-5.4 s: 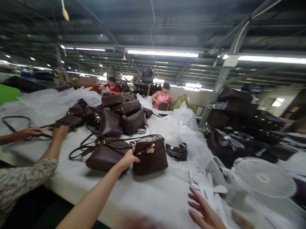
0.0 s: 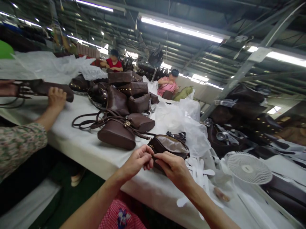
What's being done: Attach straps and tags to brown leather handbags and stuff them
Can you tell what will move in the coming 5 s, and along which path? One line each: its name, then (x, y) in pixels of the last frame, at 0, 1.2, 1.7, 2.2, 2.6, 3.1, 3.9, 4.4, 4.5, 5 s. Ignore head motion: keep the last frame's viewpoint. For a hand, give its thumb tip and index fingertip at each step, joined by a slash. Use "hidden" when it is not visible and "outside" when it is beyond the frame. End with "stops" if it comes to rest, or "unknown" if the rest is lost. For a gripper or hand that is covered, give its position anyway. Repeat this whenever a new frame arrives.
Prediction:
brown leather handbag with strap: (171, 153) (164, 157) (164, 158) (163, 158) (164, 156) (164, 155) (166, 152) (163, 154) stops
black hang tag: hidden (154, 146) (155, 146) (145, 151) (143, 147) (145, 147) (140, 139) (139, 126) (138, 128) (136, 131)
left hand: (153, 155)/(152, 155) (149, 142)/(152, 140) (149, 140)/(151, 142) (142, 138)/(144, 141) (147, 137)/(146, 137) (147, 136)/(147, 138) (140, 139)/(138, 140) (143, 138)/(142, 137) (141, 136)/(140, 138) (139, 135)/(139, 138)
right hand: (157, 160)/(152, 158) (151, 135)/(153, 138) (150, 135)/(151, 137) (149, 138)/(145, 138) (148, 136)/(148, 139) (149, 135)/(149, 138) (146, 156)/(146, 155) (145, 130)/(147, 132) (145, 132)/(146, 134) (143, 136)/(142, 138)

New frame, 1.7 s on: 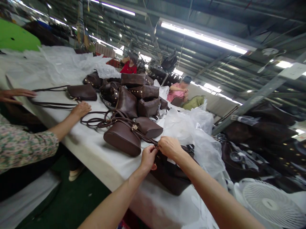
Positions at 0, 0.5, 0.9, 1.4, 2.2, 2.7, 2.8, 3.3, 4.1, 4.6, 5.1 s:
brown leather handbag with strap: (172, 173) (172, 174) (173, 171) (174, 171) (176, 168) (172, 170) (172, 170) (172, 170) (176, 172) (186, 177) (192, 201)
black hang tag: (170, 163) (160, 170) (157, 164) (159, 164) (154, 153) (156, 138) (155, 140) (152, 144) (143, 176) (155, 211) (155, 211)
left hand: (157, 150)/(159, 152) (150, 147)/(152, 151) (156, 147)/(155, 146) (156, 145)/(156, 147) (148, 148)/(146, 147) (151, 147)/(150, 145) (150, 144)/(148, 145) (148, 143)/(147, 146) (123, 165)/(121, 168) (164, 129)/(165, 131) (186, 158)/(186, 153)
right hand: (159, 145)/(160, 147) (158, 148)/(154, 146) (157, 145)/(156, 149) (158, 144)/(157, 147) (152, 167)/(153, 167) (156, 139)/(157, 141) (155, 140)/(156, 143) (152, 145)/(150, 146) (170, 163)/(168, 150) (194, 171)/(189, 160) (187, 131)/(181, 140)

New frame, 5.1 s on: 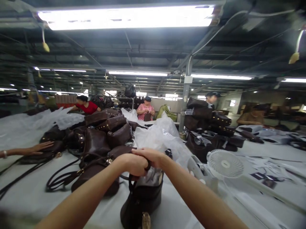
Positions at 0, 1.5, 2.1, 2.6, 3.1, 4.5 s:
brown leather handbag with strap: (143, 198) (131, 200) (130, 196) (129, 203) (132, 201) (136, 196)
left hand: (143, 167)/(139, 163) (131, 143)/(130, 144) (107, 135)/(104, 141) (134, 150)/(130, 148) (125, 137)/(124, 147) (141, 161)/(146, 149)
right hand: (133, 147)/(133, 155) (128, 146)/(130, 150) (155, 160)/(159, 165) (139, 142)/(143, 143) (132, 157)/(132, 158) (135, 150)/(137, 148)

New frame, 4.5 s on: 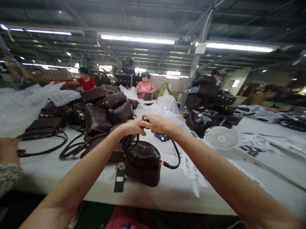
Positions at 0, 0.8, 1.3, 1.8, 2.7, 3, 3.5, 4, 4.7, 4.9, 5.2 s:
brown leather handbag with strap: (142, 163) (146, 160) (153, 160) (153, 160) (150, 166) (145, 170) (147, 169) (149, 169) (150, 166) (153, 167) (154, 167)
white paper strip: hidden hidden hidden (185, 162) (172, 169) (154, 140) (157, 151) (155, 148) (146, 139) (149, 137) (157, 130)
left hand: (146, 135)/(150, 124) (147, 130)/(143, 132) (143, 118)/(142, 123) (143, 122)/(140, 126) (153, 129)/(150, 132) (153, 133)/(151, 135) (148, 139)/(153, 127) (144, 138)/(142, 126) (145, 130)/(146, 134) (147, 132)/(150, 136) (150, 133)/(153, 137)
right hand: (139, 125)/(141, 123) (158, 122)/(157, 125) (184, 158)/(186, 157) (184, 157)/(183, 155) (155, 149)/(159, 157) (151, 150)/(148, 150) (146, 137)/(148, 140) (152, 126)/(154, 134) (146, 136)/(148, 137) (149, 142)/(148, 133) (154, 132)/(154, 136)

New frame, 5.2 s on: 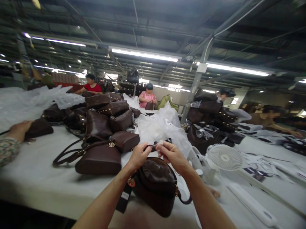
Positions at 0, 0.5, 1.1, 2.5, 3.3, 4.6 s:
brown leather handbag with strap: (154, 186) (156, 186) (155, 187) (156, 188) (158, 188) (163, 188)
white paper strip: (159, 144) (155, 146) (155, 150) (155, 146) (159, 141) (163, 151)
left hand: (152, 147)/(154, 151) (154, 149)/(155, 153) (152, 148)/(153, 154) (153, 145)/(152, 154) (162, 146)/(161, 152) (162, 195)/(161, 189)
right hand: (157, 146)/(156, 151) (154, 144)/(155, 147) (155, 147)/(154, 141) (156, 134)/(154, 137) (156, 133)/(155, 136) (160, 164)/(161, 167)

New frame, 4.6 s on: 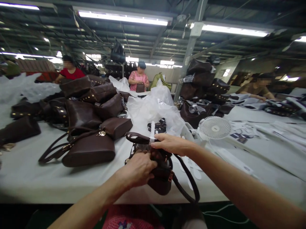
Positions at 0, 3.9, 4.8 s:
brown leather handbag with strap: (155, 169) (160, 157) (161, 156)
right hand: (150, 147)/(151, 150) (156, 159)/(155, 160) unknown

